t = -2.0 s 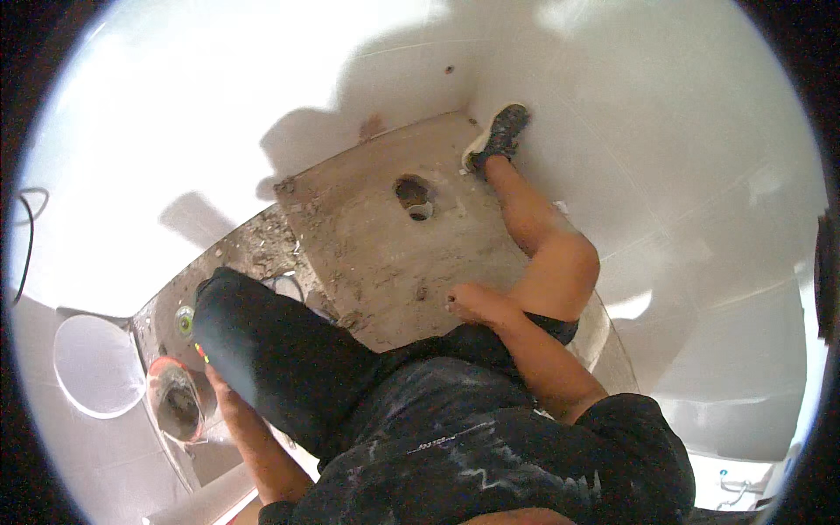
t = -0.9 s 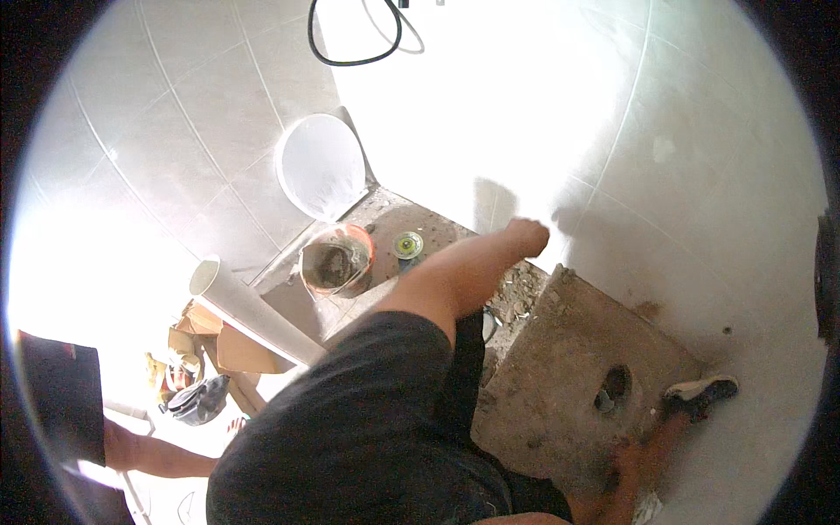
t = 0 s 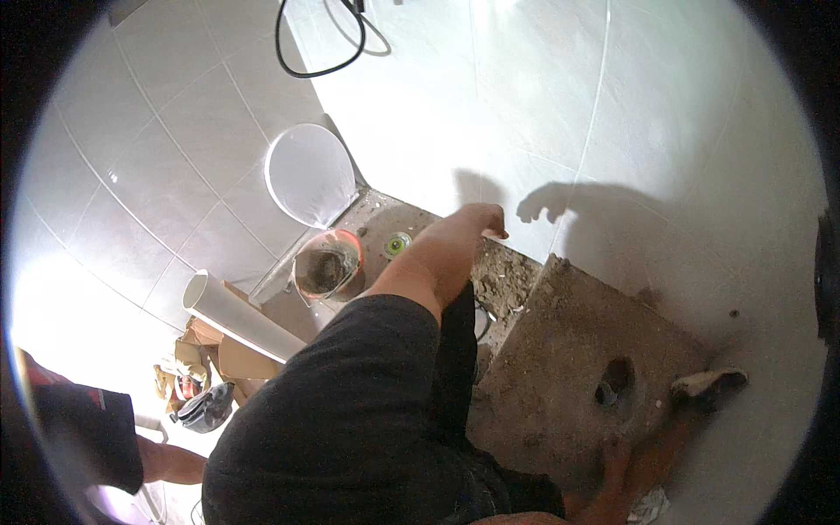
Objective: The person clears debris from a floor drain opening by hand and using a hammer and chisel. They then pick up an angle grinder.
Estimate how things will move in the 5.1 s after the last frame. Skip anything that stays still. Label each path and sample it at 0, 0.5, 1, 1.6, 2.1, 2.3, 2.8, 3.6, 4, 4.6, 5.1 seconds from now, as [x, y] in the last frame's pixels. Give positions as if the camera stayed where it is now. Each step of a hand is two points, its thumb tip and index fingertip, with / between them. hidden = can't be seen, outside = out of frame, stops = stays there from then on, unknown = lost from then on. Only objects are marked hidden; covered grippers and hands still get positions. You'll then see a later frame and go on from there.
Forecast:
left hand: [504, 236]/[490, 231] [486, 237]/[476, 234] [489, 240]/[482, 237] [494, 238]/[482, 237] [493, 237]/[478, 233] [491, 233]/[476, 230] [487, 230]/[484, 226] [502, 235]/[500, 232] [497, 233]/[498, 227] [468, 241]/[470, 235] [471, 243]/[472, 236]
right hand: [609, 440]/[617, 436] [602, 437]/[610, 431] [602, 437]/[612, 429] [610, 435]/[624, 425] [633, 434]/[649, 419] [601, 437]/[613, 426] [598, 442]/[609, 435] [608, 414]/[610, 412] [589, 400]/[589, 405] [591, 407]/[593, 410] [593, 412]/[596, 413]

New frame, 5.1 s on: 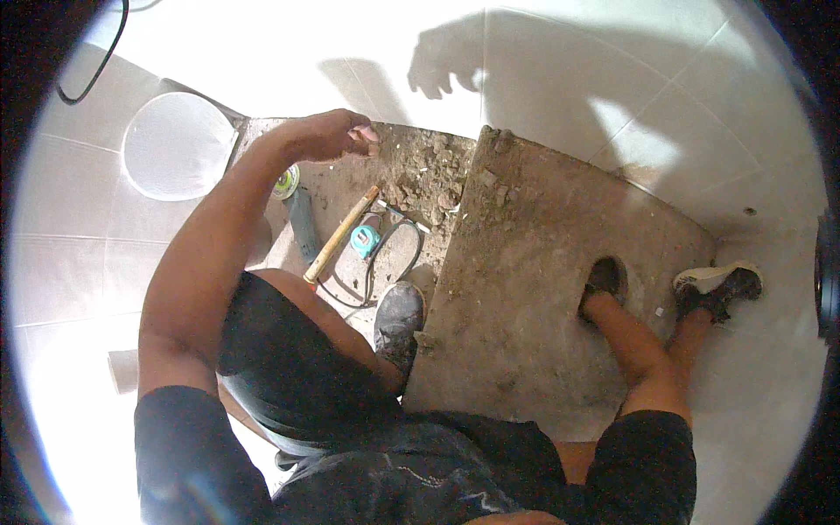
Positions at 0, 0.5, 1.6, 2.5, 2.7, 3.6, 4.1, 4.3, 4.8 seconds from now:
left hand: [368, 152]/[372, 139] [352, 148]/[353, 141] [364, 143]/[367, 135] [498, 279]/[489, 269] [526, 267]/[525, 264] [765, 105]/[762, 105] [349, 281]/[315, 241] [314, 418]/[260, 400] [466, 363]/[455, 310]
right hand: [588, 314]/[591, 313] [595, 311]/[598, 309] [427, 212]/[431, 209] [578, 461]/[576, 461] [550, 469]/[547, 468] [710, 379]/[706, 373] [597, 432]/[593, 430] [591, 430]/[587, 428] [589, 443]/[585, 439]

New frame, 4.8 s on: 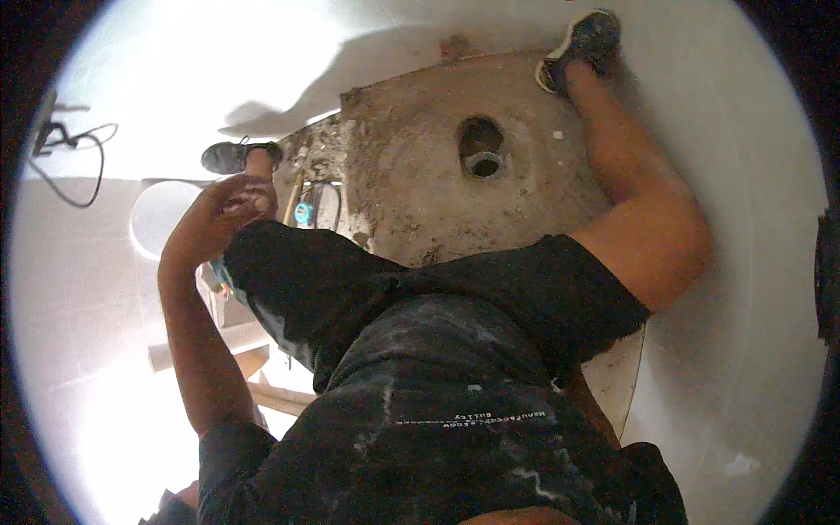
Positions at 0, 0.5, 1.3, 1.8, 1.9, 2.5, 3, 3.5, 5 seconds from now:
left hand: [261, 199]/[265, 183] [312, 170]/[313, 162] [332, 184]/[332, 178] [335, 184]/[335, 175] [335, 184]/[335, 175] [338, 182]/[338, 172] [341, 185]/[341, 175] [342, 185]/[343, 175] [351, 202]/[354, 189]
right hand: [599, 325]/[594, 324] [617, 188]/[617, 178] [478, 141]/[499, 142] [483, 163]/[491, 157] [492, 167]/[497, 165] [493, 157]/[501, 160] [483, 144]/[508, 148] [488, 154]/[496, 157] [513, 134]/[514, 153]

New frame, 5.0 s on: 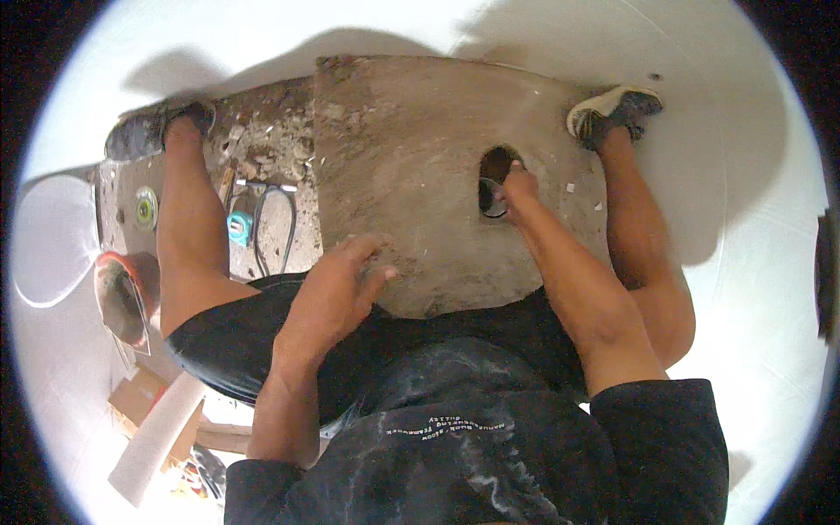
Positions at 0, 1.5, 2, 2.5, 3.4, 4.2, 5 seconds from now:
short yellow wire piece: hidden hidden hidden [516, 182] [384, 137] [293, 203] [293, 203]
left hand: [388, 271]/[380, 245] [402, 280]/[393, 251] [404, 274]/[391, 252] [511, 181]/[514, 195] [362, 143]/[384, 152] [154, 298]/[161, 302] [153, 309]/[159, 302]
right hand: [517, 161]/[508, 177] [518, 168]/[523, 176] [553, 157]/[541, 165] [562, 179]/[550, 182] [420, 196]/[410, 190] [469, 168]/[476, 154] [415, 124]/[416, 100]

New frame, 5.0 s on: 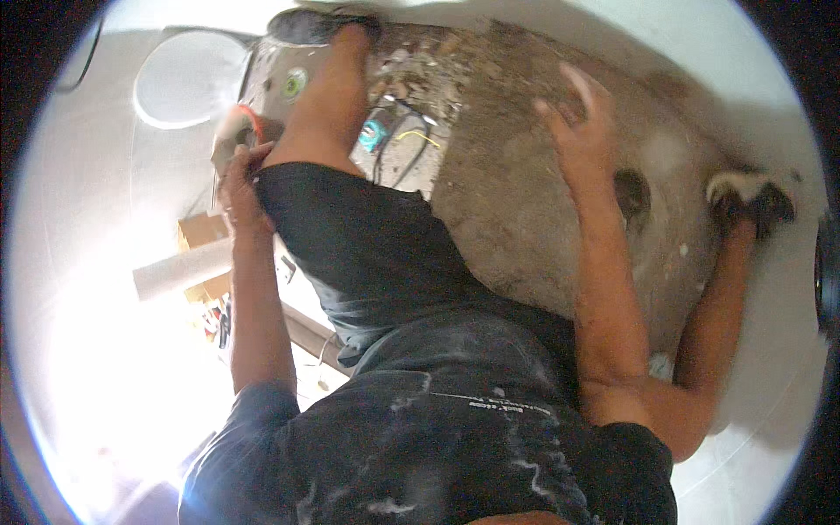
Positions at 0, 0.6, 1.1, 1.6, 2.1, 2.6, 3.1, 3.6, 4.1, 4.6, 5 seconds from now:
angle grinder with green disc: [295, 85] [295, 85] [295, 85] [295, 85] [295, 85] [295, 85] [295, 85] [295, 85] [295, 85] [279, 127] [175, 178]
left hand: [260, 153]/[269, 151] [373, 237]/[370, 242] [267, 224]/[274, 224] [337, 170]/[325, 143] [602, 229]/[614, 219] [605, 209]/[602, 207] [453, 66]/[437, 26] [289, 218]/[289, 193] [333, 134]/[317, 143] [334, 126]/[320, 134] [248, 167]/[241, 161]
right hand: [560, 108]/[569, 89] [491, 286]/[500, 276] [570, 264]/[582, 250] [544, 281]/[550, 278] [542, 285]/[545, 275] [539, 278]/[542, 260] [545, 277]/[547, 265] [574, 257]/[580, 250] [567, 244]/[577, 247] [534, 198]/[539, 199] [219, 160]/[232, 144]

